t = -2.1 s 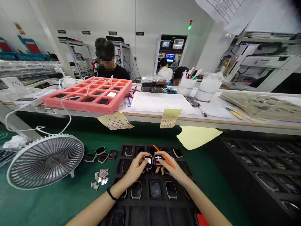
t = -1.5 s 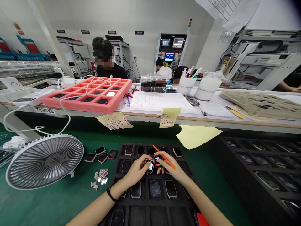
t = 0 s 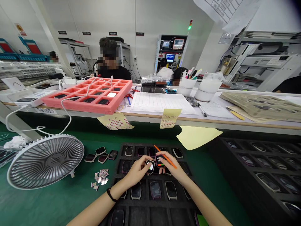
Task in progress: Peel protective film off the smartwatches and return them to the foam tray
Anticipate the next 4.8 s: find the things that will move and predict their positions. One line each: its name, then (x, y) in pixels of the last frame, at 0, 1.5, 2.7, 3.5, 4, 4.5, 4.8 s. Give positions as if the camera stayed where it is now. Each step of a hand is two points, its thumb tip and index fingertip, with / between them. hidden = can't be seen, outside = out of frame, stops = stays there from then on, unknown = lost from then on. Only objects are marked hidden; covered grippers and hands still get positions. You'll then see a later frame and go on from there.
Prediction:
silver smartwatch: (150, 167) (150, 168) (149, 160) (147, 160) stops
left hand: (152, 163)/(153, 161) (152, 164)/(153, 163) (150, 162)/(151, 155) (150, 160)/(149, 154) (148, 158)/(149, 154) stops

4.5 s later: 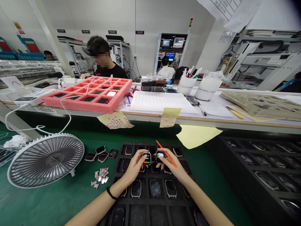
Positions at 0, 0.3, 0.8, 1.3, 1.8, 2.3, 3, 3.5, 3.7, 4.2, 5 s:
left hand: (146, 155)/(148, 153) (146, 155)/(148, 152) (150, 160)/(147, 152) (148, 157)/(148, 152) (148, 157)/(149, 152) (148, 157)/(148, 153) (149, 159)/(148, 153) (147, 155)/(149, 157) (148, 156)/(149, 157) (150, 161)/(150, 154) (151, 163)/(150, 155)

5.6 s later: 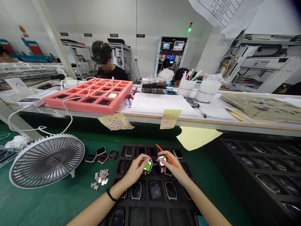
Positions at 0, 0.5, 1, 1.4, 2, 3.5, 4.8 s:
silver smartwatch: (148, 166) (148, 160) (147, 163) (148, 163) (147, 160) stops
left hand: (149, 159)/(151, 161) (149, 161)/(149, 155) (149, 160)/(149, 158) (147, 157)/(150, 157) (151, 164)/(149, 155) (150, 160)/(149, 151) (152, 166)/(150, 154)

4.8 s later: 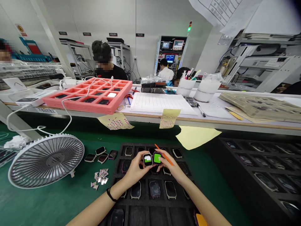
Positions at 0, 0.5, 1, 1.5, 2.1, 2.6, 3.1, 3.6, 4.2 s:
orange pry stick: (164, 155) (159, 161) (162, 167) (161, 166) (159, 164) (160, 164) (169, 154) (176, 161) (174, 161)
silver smartwatch: (148, 159) (148, 165) (150, 170) (150, 171) (149, 170) (149, 170) (148, 168) (147, 164) (148, 164)
purple smartwatch: (157, 158) (154, 163) (156, 169) (156, 170) (155, 169) (154, 168) (153, 167) (152, 163) (152, 164)
left hand: (151, 165)/(149, 154) (149, 167)/(153, 158) (156, 176)/(156, 162) (155, 175)/(158, 162) (155, 174)/(157, 162) (155, 174)/(157, 162) (156, 175)/(155, 159) (153, 170)/(152, 155) (153, 170)/(152, 156)
right hand: (160, 157)/(155, 151) (152, 167)/(150, 154) (155, 173)/(149, 162) (153, 174)/(149, 164) (152, 173)/(148, 161) (154, 172)/(149, 160) (166, 151)/(160, 157) (172, 154)/(163, 161) (169, 155)/(161, 161)

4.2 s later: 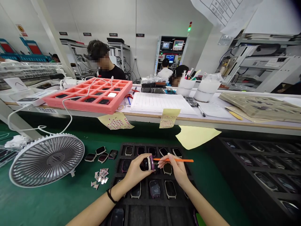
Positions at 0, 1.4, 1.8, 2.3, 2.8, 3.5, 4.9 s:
orange pry stick: (174, 160) (174, 161) (173, 160) (173, 159) (174, 158) (172, 164) (171, 167)
silver smartwatch: (148, 164) (148, 165) (148, 165) (148, 166) (149, 168) (144, 169) (146, 171)
purple smartwatch: (152, 163) (153, 164) (153, 164) (153, 165) (155, 168) (150, 167) (151, 170)
left hand: (153, 170)/(152, 155) (154, 171)/(153, 157) (154, 172)/(153, 157) (155, 174)/(153, 159) (157, 177)/(155, 161) (152, 176)/(149, 161) (154, 179)/(151, 162)
right hand: (169, 155)/(161, 161) (169, 155)/(161, 162) (168, 154)/(161, 161) (168, 154)/(161, 161) (170, 153)/(162, 160) (167, 159)/(162, 169) (163, 161)/(156, 172)

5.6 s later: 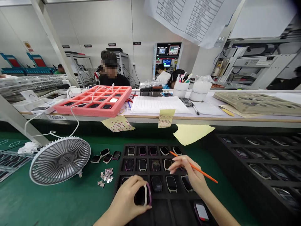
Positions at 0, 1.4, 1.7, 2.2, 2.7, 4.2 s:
orange pry stick: (193, 167) outside outside (209, 173) (181, 153) (180, 155)
silver smartwatch: (142, 195) hidden (161, 210) stops
purple smartwatch: (149, 194) hidden hidden hidden (144, 205) (144, 205)
purple smartwatch: (201, 212) (204, 209) (205, 208) (166, 155) (157, 153) (156, 156)
left hand: (148, 206)/(149, 184) (203, 221)/(200, 203) (201, 215)/(203, 201) (171, 162)/(165, 150) (158, 152)/(157, 147) (160, 156)/(158, 152)
right hand: (182, 158)/(172, 161) (250, 220)/(230, 219) (244, 210)/(224, 208) (200, 163)/(187, 165) (175, 148)/(169, 151) (174, 149)/(169, 152)

